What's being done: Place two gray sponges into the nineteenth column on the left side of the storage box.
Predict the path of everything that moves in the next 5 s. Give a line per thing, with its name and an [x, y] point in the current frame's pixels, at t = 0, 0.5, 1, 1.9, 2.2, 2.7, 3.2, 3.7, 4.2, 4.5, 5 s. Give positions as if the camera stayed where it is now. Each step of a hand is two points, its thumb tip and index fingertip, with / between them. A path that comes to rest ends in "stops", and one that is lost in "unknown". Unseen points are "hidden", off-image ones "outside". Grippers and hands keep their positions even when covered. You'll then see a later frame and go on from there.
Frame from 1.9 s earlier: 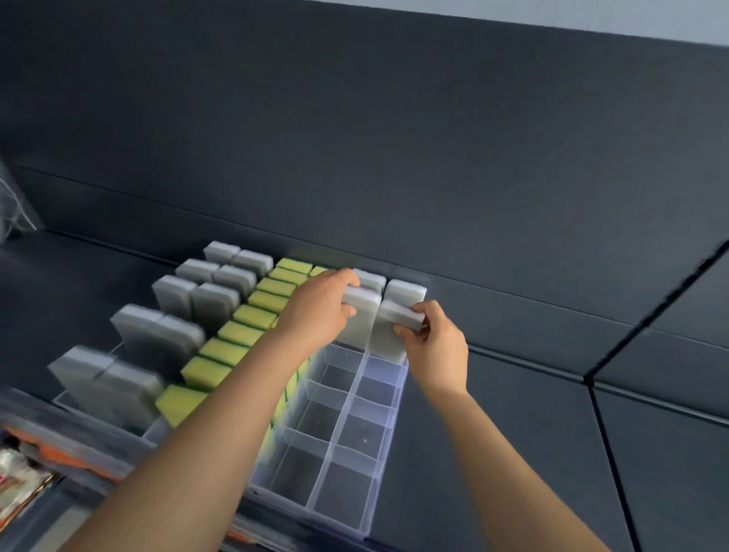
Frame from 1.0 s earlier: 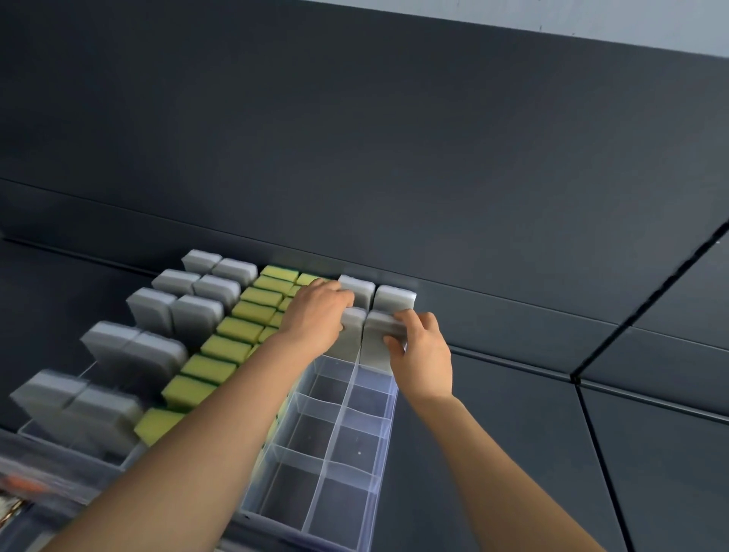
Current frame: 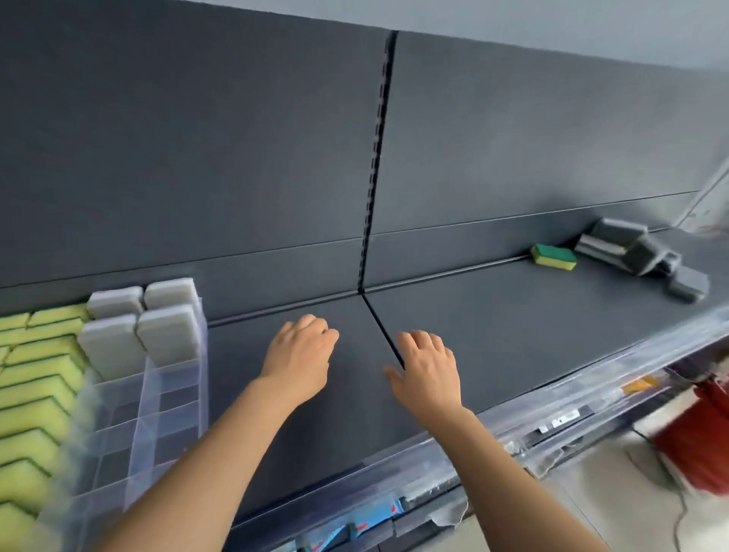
gray sponge: [644, 255] [644, 255] [644, 255] [644, 255] [646, 257] [653, 250] [613, 281] [581, 341] [514, 453] [448, 495] [268, 443]
gray sponge: [688, 283] [688, 283] [688, 283] [688, 283] [683, 280] [687, 260] [629, 282] [579, 319] [499, 405] [435, 431] [288, 393]
left hand: [325, 353]/[333, 337] [503, 357]/[502, 341] [619, 333]/[616, 317] [636, 255]/[658, 227] [631, 250]/[647, 236] [657, 243]/[639, 238] [602, 260]/[587, 258] [552, 317]/[538, 312] [469, 417]/[445, 412] [395, 459]/[365, 452] [230, 409]/[197, 401]
right hand: [386, 362]/[397, 336] [556, 378]/[565, 350] [651, 358]/[664, 336] [683, 295]/[696, 279] [676, 295]/[687, 277] [696, 247]/[694, 243] [624, 267]/[615, 256] [570, 297]/[554, 284] [485, 378]/[467, 357] [415, 406]/[400, 382] [266, 368]/[256, 342]

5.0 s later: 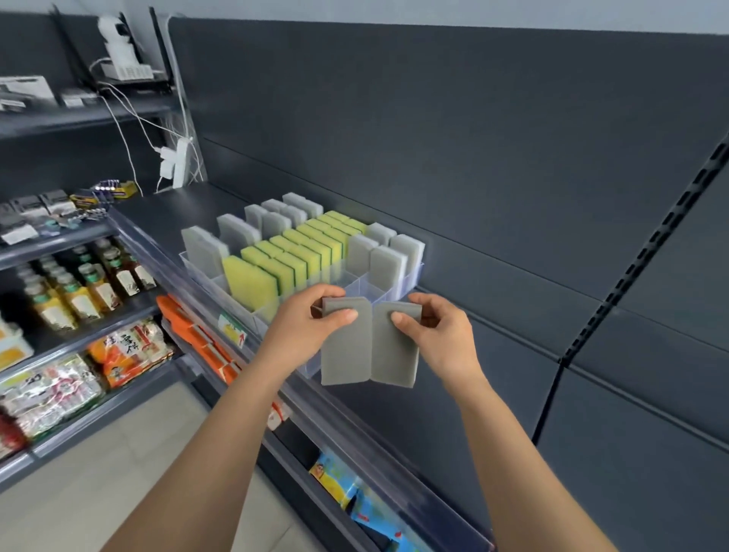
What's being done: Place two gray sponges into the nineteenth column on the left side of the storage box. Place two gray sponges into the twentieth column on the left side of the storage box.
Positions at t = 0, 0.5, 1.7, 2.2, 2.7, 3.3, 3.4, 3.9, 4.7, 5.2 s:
gray sponge: [346, 340] [328, 274] [335, 261] [344, 274] [339, 269] stops
gray sponge: [395, 344] [375, 282] [364, 286] stops
left hand: [353, 311]/[347, 293] [332, 252]/[329, 235] [338, 255]/[344, 241] [339, 265]/[350, 253] [337, 263]/[362, 248] [412, 323]/[431, 320] [433, 344]/[453, 341] [641, 528]/[672, 519] outside outside
right hand: [395, 313]/[408, 296] [379, 259]/[393, 248] [367, 281]/[377, 269] [367, 283]/[377, 271] [362, 278]/[386, 263] [448, 373]/[480, 358] [479, 409]/[515, 394] outside outside outside

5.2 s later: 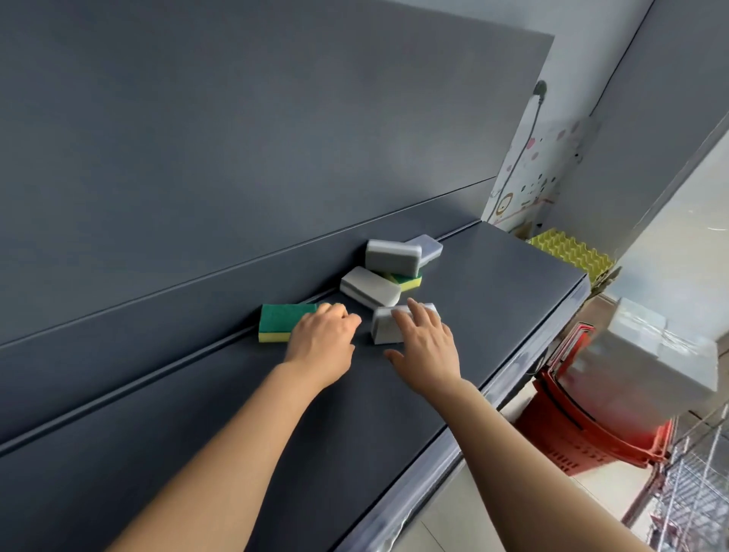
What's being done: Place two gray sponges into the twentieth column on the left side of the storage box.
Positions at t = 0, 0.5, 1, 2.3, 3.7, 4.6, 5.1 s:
gray sponge: [370, 288] [383, 283] [379, 322] outside hidden hidden hidden
gray sponge: [398, 323] [409, 307] [425, 311] outside hidden hidden hidden
left hand: [355, 337]/[356, 318] [366, 296]/[381, 269] [402, 313]/[374, 306] unknown
right hand: [385, 348]/[394, 306] [415, 312]/[413, 290] [430, 305]/[415, 292] outside unknown

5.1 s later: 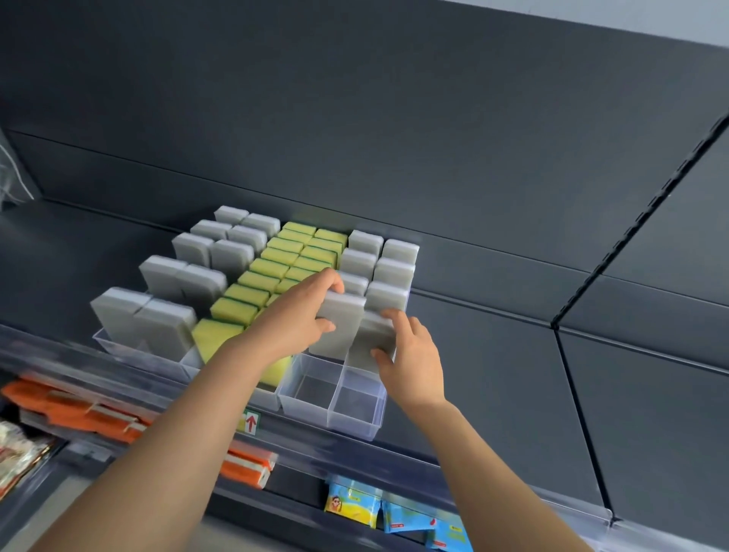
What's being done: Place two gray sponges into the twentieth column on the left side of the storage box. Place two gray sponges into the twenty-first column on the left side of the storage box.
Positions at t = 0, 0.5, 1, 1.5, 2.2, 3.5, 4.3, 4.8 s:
left hand: [333, 323]/[338, 297] [325, 325]/[333, 304] [369, 337]/[381, 299] [545, 447]/[562, 416] outside outside outside outside
right hand: [379, 348]/[382, 313] [370, 341]/[381, 314] [396, 365]/[419, 326] [625, 512]/[648, 477] outside outside outside outside

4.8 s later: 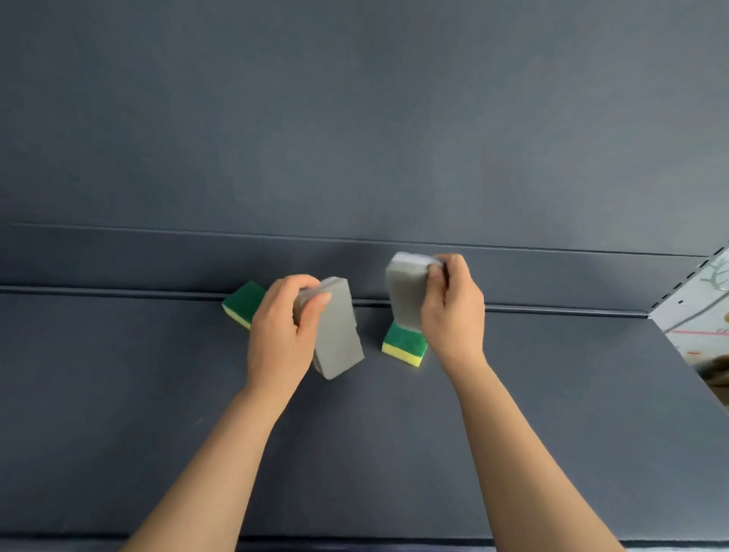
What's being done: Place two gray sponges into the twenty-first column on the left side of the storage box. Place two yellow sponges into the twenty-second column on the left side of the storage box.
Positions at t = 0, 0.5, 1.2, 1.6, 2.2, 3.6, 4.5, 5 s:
gray sponge: [333, 328] [159, 422] outside outside outside outside outside outside
gray sponge: [411, 290] [202, 384] outside outside outside outside stops
left hand: [322, 291]/[319, 289] [132, 368]/[136, 367] outside outside outside outside outside outside
right hand: [436, 265]/[427, 272] [208, 326]/[200, 320] outside outside outside outside outside outside

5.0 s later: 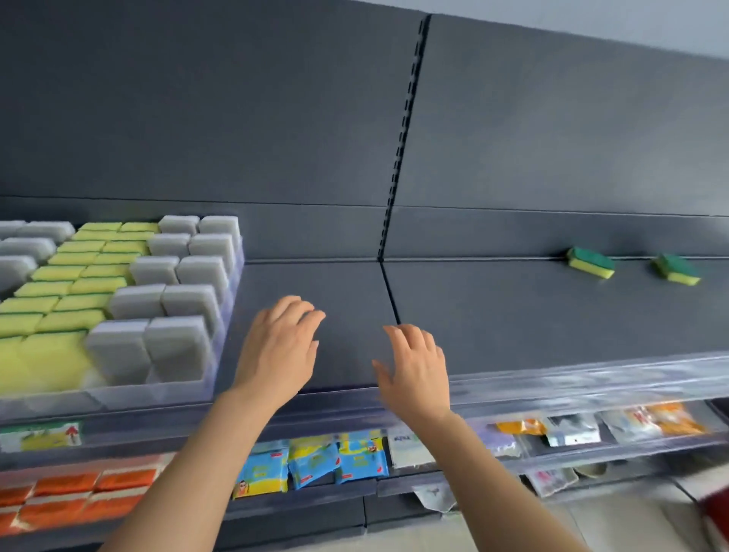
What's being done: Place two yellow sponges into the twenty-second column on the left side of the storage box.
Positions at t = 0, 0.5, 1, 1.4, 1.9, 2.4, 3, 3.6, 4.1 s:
yellow sponge with green pad: [591, 262] [591, 262] [591, 262] [591, 262] [591, 261] [599, 263] [610, 264] [585, 297] [526, 414]
yellow sponge with green pad: [678, 269] [678, 269] [678, 269] [678, 269] [678, 269] [673, 265] [666, 256] [638, 275] [572, 377]
left hand: [308, 351]/[315, 322] [485, 357]/[494, 340] [582, 337]/[591, 324] [614, 293]/[618, 279] [620, 274]/[609, 255] [619, 264]/[613, 252] [622, 253]/[621, 237] [600, 277]/[591, 265] [539, 391]/[531, 383]
right hand: [377, 358]/[386, 327] [561, 388]/[571, 360] [646, 369]/[656, 349] [676, 317]/[675, 299] [680, 289]/[687, 277] [672, 275]/[670, 263] [667, 251]/[672, 243] [630, 261]/[632, 252] [560, 358]/[546, 344]

